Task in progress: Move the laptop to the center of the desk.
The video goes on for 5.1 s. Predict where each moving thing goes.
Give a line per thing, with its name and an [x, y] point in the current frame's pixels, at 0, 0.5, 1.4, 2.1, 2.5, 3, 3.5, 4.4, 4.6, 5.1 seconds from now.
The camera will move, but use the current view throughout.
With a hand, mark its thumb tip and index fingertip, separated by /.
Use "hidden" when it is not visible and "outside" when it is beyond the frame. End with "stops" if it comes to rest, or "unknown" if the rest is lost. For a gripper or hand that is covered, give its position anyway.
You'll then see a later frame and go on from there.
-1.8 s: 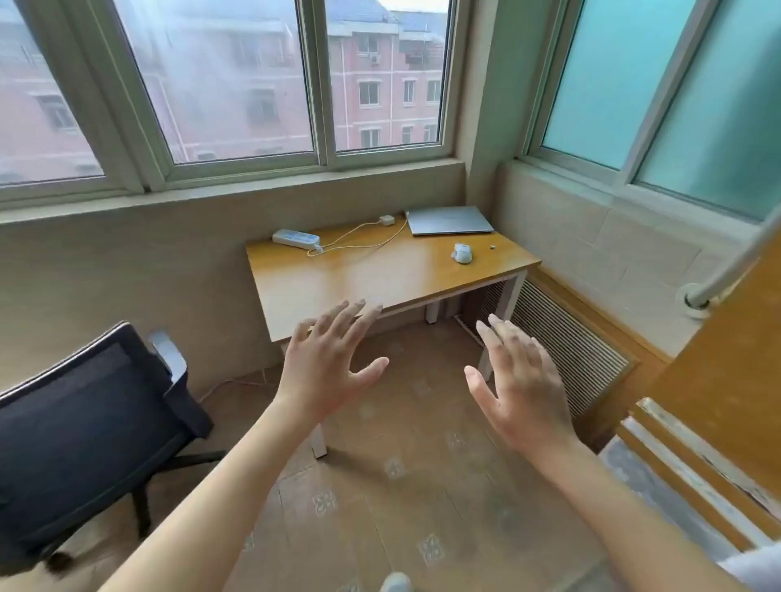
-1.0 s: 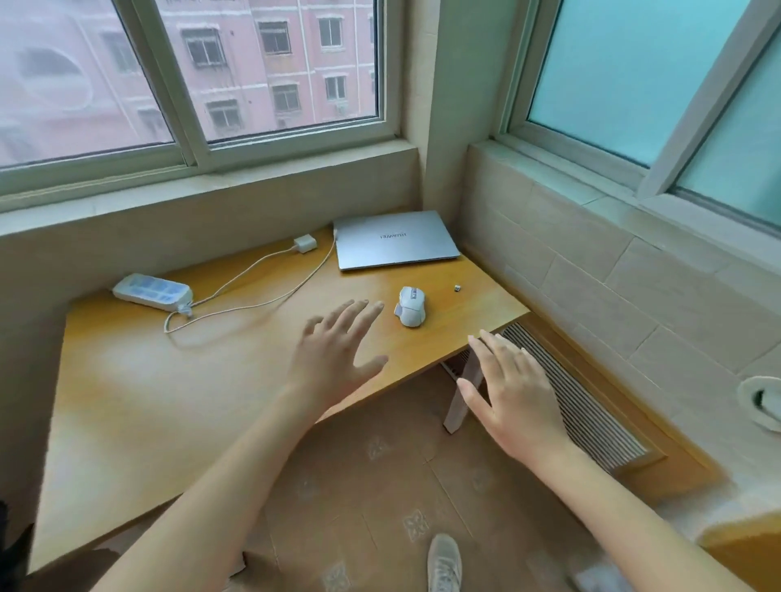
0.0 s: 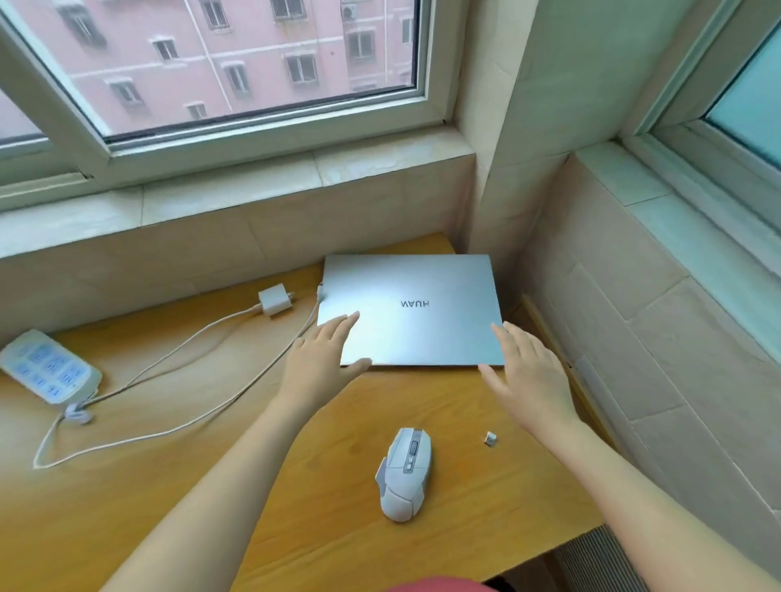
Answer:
silver Huawei laptop: [412, 308] [410, 311] [416, 318] [416, 323] [377, 354] [274, 475] outside outside [104, 582] [109, 575]
left hand: [371, 354]/[355, 306] [358, 348]/[321, 301] [356, 340]/[319, 311] [351, 336]/[323, 309] [299, 389]/[266, 357] [130, 569]/[102, 513] outside outside outside outside
right hand: [482, 366]/[497, 328] [477, 353]/[488, 305] [494, 327]/[504, 288] [494, 321]/[500, 288] [463, 352]/[468, 308] [368, 504]/[380, 432] outside/[256, 561] outside/[167, 561] outside/[175, 548] outside/[134, 556]

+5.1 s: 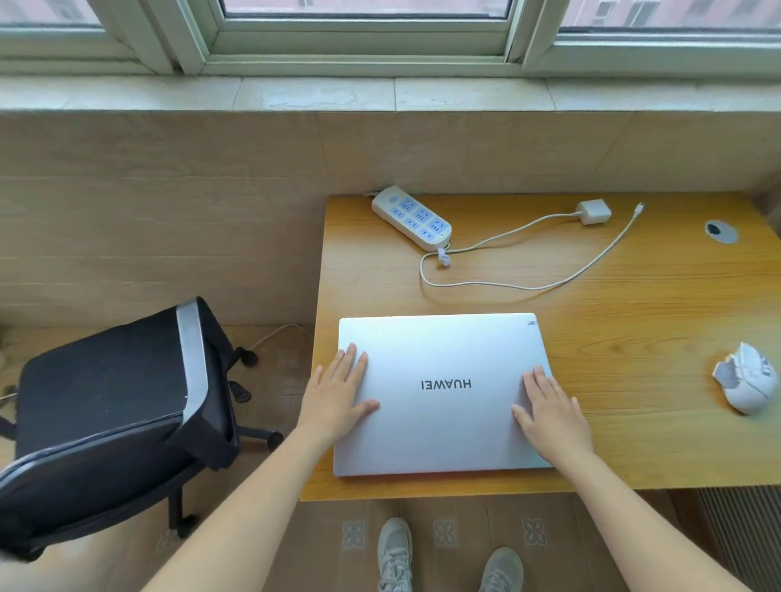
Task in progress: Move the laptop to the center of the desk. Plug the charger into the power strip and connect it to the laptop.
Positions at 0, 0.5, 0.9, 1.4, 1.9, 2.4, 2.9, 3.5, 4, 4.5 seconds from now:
white charger adapter: [593, 212] [593, 212] [593, 212] [596, 207] [533, 226] [510, 235] [486, 223] [454, 213] [444, 221] [433, 225]
white charging cable: [519, 288] [519, 288] [519, 288] [519, 288] [505, 322] [475, 339] [479, 345] [496, 340] [503, 334] [505, 334]
left hand: [378, 395]/[362, 347] [454, 307]/[442, 267] [531, 246]/[516, 208] [515, 238]/[500, 205] [493, 248]/[475, 217] [449, 247]/[433, 217] [436, 247]/[433, 220] [429, 259]/[424, 238] [419, 257]/[417, 247] [421, 247]/[413, 225]
right hand: [516, 401]/[529, 366] [551, 341]/[560, 311] [604, 247]/[613, 225] [570, 211]/[576, 199] [528, 235]/[533, 215] [503, 232]/[518, 219] [474, 232]/[483, 213] [456, 217]/[441, 204] [449, 216]/[430, 213] [440, 218]/[431, 221]

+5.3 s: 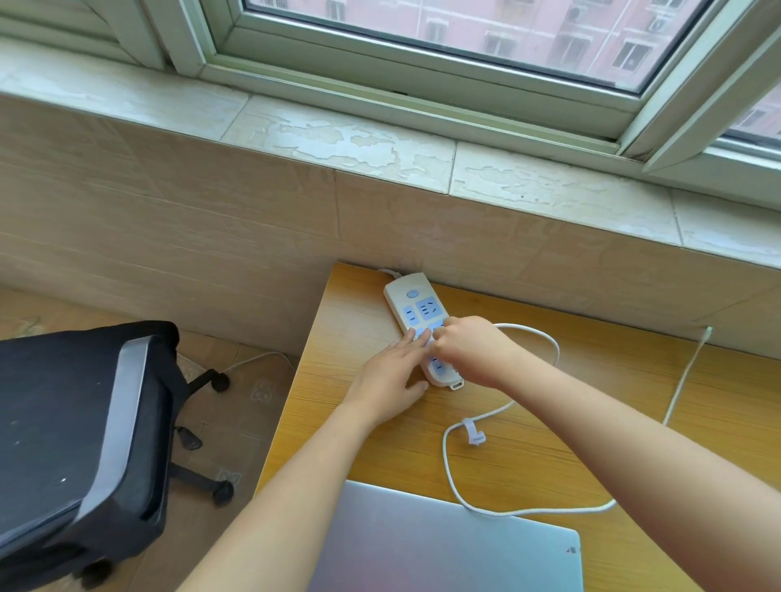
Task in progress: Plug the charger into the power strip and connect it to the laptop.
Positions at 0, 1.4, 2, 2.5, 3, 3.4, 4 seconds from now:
white charger adapter: [441, 342] [459, 350] stops
white charging cable: [519, 513] [519, 483] [519, 483] [519, 483] [373, 497] [377, 500] [471, 556]
left hand: [427, 377]/[438, 332] [426, 370]/[428, 324] [683, 455]/[694, 400] [756, 426]/[758, 382] [726, 364]/[704, 329] [726, 362]/[733, 343] [638, 374]/[638, 352]
right hand: [450, 352]/[433, 347] [481, 353]/[492, 336] [762, 490]/[759, 449] outside [771, 441]/[760, 414] [779, 446]/[767, 417] [716, 496]/[695, 442]

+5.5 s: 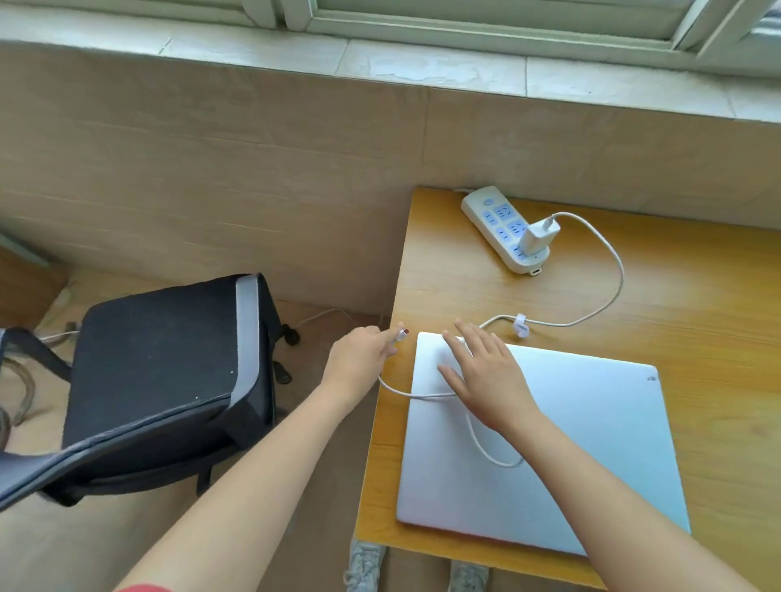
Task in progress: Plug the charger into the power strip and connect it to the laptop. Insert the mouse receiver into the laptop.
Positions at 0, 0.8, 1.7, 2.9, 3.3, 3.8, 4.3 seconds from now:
white charging cable: [433, 395] [399, 387] [401, 387] [466, 384] stops
left hand: [390, 344]/[400, 321] [408, 340]/[403, 339] [407, 340]/[405, 339] [416, 351]/[413, 325] [447, 422]/[451, 365] [576, 555]/[584, 479] outside
right hand: [444, 366]/[452, 346] [420, 375]/[427, 331] [422, 370]/[430, 330] [429, 372]/[445, 343] [488, 452]/[515, 402] outside/[725, 548] outside

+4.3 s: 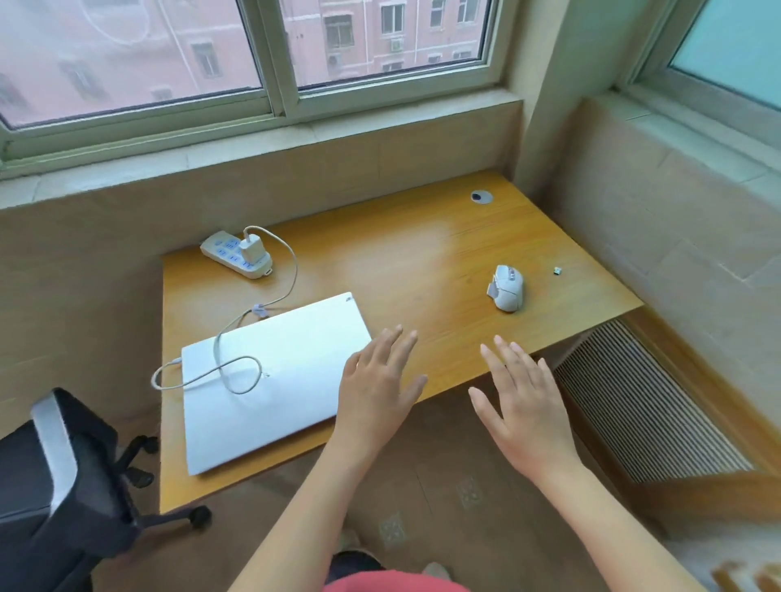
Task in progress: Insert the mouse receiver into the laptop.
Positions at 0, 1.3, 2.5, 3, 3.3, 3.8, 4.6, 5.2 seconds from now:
small USB mouse receiver: [556, 270] hidden [537, 285] [509, 274] [451, 291] [369, 313] [358, 313] [359, 309]
left hand: [422, 372]/[410, 331] [516, 270]/[502, 246] [502, 278]/[484, 262] [475, 292]/[454, 274] [428, 314]/[408, 295] [351, 312]/[340, 298] [350, 311]/[339, 295] [331, 317]/[320, 298]
right hand: [475, 388]/[486, 351] [564, 268]/[565, 250] [545, 288]/[542, 280] [517, 272]/[519, 270] [458, 289]/[459, 286] [375, 311]/[376, 309] [361, 308]/[362, 309] [360, 335]/[358, 299]

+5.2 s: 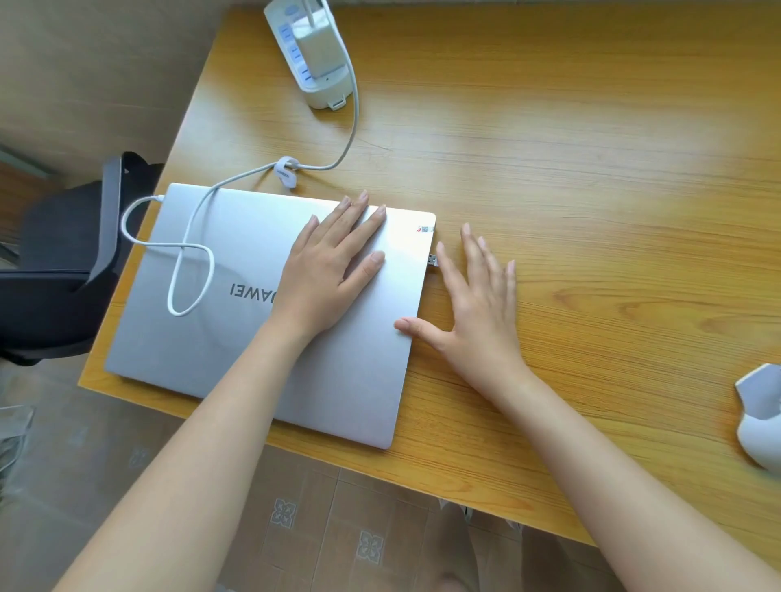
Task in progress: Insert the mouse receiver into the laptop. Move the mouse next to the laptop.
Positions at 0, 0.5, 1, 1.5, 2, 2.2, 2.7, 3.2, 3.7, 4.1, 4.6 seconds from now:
white wireless mouse: [761, 417] [761, 417] [761, 417] outside [718, 375] [712, 374] [569, 354] [497, 329] [500, 330] [492, 338] [492, 338]
left hand: [375, 249]/[378, 204] [377, 249]/[378, 203] [392, 254]/[385, 209] [617, 390]/[606, 316] [635, 395]/[619, 320] [620, 400]/[597, 323] [433, 363]/[434, 298] [383, 339]/[386, 286] [382, 340]/[389, 286] [280, 358]/[277, 272] outside
right hand: [397, 317]/[444, 238] [399, 315]/[442, 260] [434, 309]/[462, 250] [742, 428]/outside [727, 435]/[761, 369] [719, 422]/[747, 359] [552, 394]/[588, 335] [460, 353]/[493, 310] [464, 359]/[498, 310] [388, 407]/[430, 328] outside

